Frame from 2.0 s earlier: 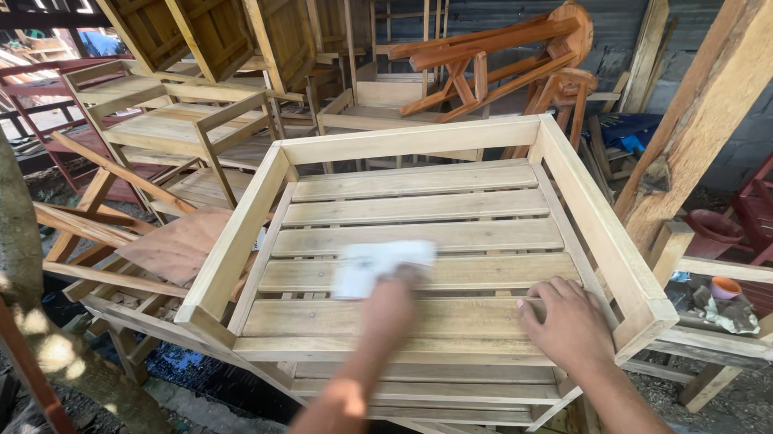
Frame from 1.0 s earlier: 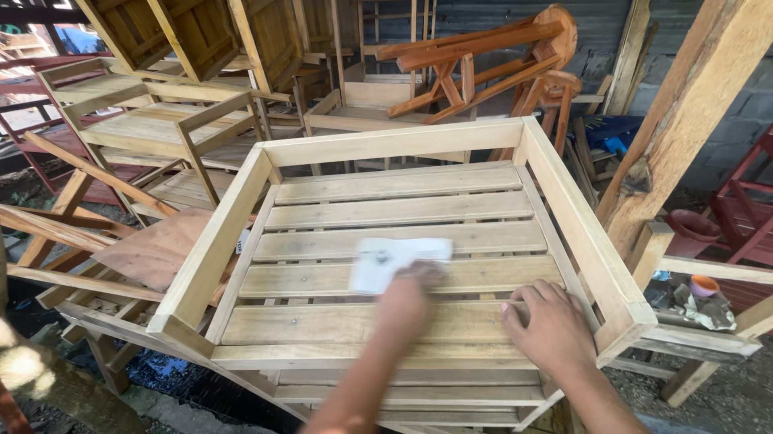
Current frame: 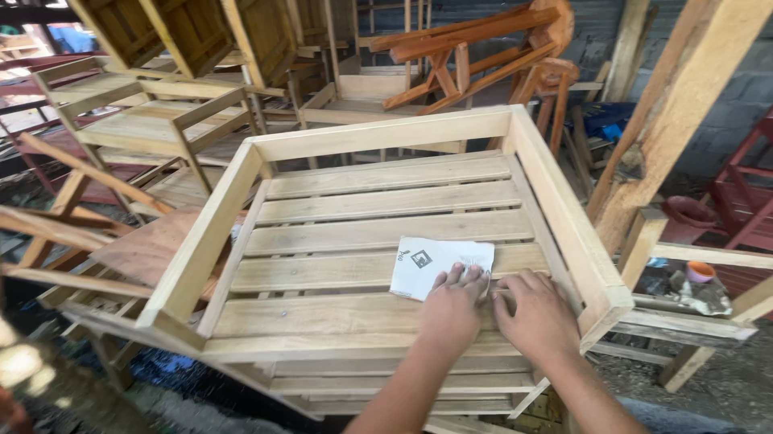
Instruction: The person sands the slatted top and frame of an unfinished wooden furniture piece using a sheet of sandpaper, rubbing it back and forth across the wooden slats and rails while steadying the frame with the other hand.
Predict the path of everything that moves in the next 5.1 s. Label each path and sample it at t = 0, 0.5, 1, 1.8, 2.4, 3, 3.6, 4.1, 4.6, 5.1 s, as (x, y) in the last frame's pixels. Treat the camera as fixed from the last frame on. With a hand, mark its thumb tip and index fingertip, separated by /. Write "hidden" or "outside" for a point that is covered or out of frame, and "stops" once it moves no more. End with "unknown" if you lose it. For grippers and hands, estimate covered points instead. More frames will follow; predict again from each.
white-backed sandpaper sheet: (441, 269) (445, 246) (365, 248) (398, 238) (425, 240) (436, 237) (467, 231) (486, 236) (500, 230) (475, 228)
left hand: (448, 297)/(451, 287) (447, 288)/(454, 278) (384, 274)/(387, 263) (398, 271)/(405, 263) (415, 271)/(432, 269) (437, 271)/(452, 266) (468, 265)/(481, 265) (486, 271)/(500, 270) (498, 262)/(510, 261) (473, 258)/(484, 251)
right hand: (494, 297)/(504, 291) (488, 301)/(498, 286) (488, 304)/(497, 291) (488, 303)/(495, 293) (509, 305)/(516, 300) (534, 307)/(545, 300) (528, 303)/(542, 290) (529, 301)/(550, 281) (523, 305)/(544, 285) (529, 300)/(549, 281)

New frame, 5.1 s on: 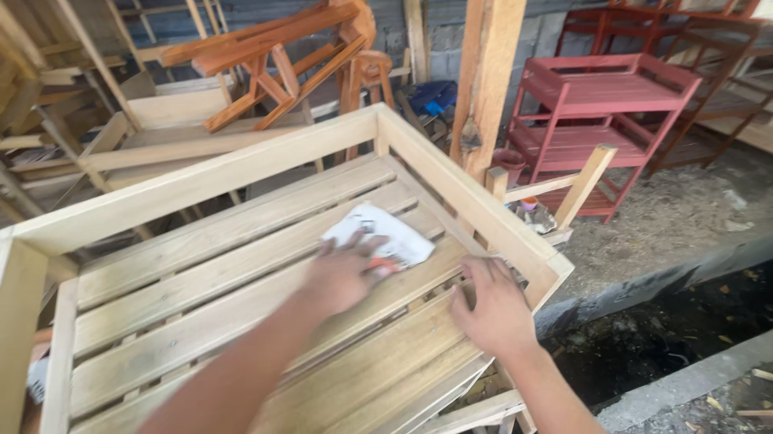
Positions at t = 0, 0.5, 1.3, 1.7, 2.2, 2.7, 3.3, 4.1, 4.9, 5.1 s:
white-backed sandpaper sheet: (377, 239) (416, 222) (391, 268) (391, 273) (408, 266) (352, 297) (386, 282) (414, 254) (420, 240) (385, 265)
left hand: (389, 271)/(393, 258) (431, 249)/(427, 228) (419, 306)/(429, 292) (413, 314)/(425, 300) (438, 302)/(442, 290) (371, 335)/(385, 328) (412, 318)/(424, 306) (434, 293)/(439, 267) (448, 268)/(448, 250) (416, 291)/(418, 273)
right hand: (456, 291)/(464, 265) (460, 297)/(461, 270) (476, 293)/(489, 244) (482, 294)/(498, 242) (482, 295)/(498, 246) (477, 291)/(494, 240) (479, 292)/(495, 245) (473, 285)/(495, 239) stops

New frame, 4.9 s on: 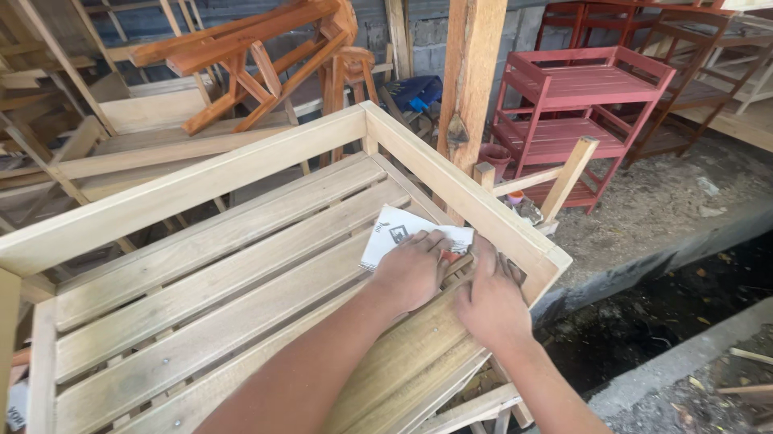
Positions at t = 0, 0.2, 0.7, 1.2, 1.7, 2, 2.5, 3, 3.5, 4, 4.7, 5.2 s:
white-backed sandpaper sheet: (413, 239) (379, 266) (392, 271) (409, 261) (420, 250) (388, 276) (314, 312) (392, 269) (378, 253) (377, 261) (262, 373) (260, 402)
left hand: (443, 266)/(442, 247) (412, 291)/(413, 273) (431, 293)/(435, 283) (436, 292)/(443, 289) (446, 275)/(454, 279) (425, 298)/(432, 295) (348, 344)/(352, 333) (415, 300)/(418, 283) (411, 270)/(405, 262) (400, 278)/(394, 265) (306, 384)/(306, 352) (305, 398)/(292, 376)
right hand: (467, 285)/(487, 233) (465, 285)/(489, 230) (468, 288)/(488, 236) (470, 285)/(485, 236) (472, 282)/(485, 234) (470, 280)/(486, 234) (473, 288)/(490, 236) (466, 284)/(480, 234) (442, 287)/(441, 251) (427, 283)/(435, 242) (426, 283)/(428, 251) (408, 310)/(397, 289)

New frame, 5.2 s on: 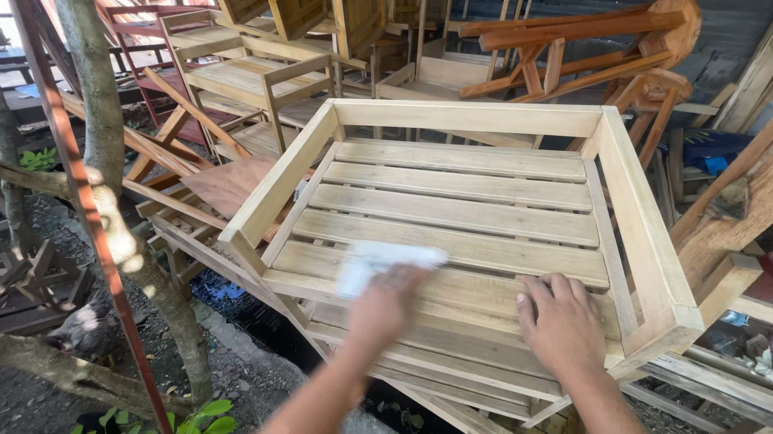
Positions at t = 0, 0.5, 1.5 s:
white-backed sandpaper sheet: (386, 270) (411, 249) (320, 247)
left hand: (410, 291)/(412, 275) (415, 282)/(422, 259) (347, 290)/(332, 242)
right hand: (522, 297)/(526, 279) (525, 298)/(533, 281) (403, 308)/(421, 264)

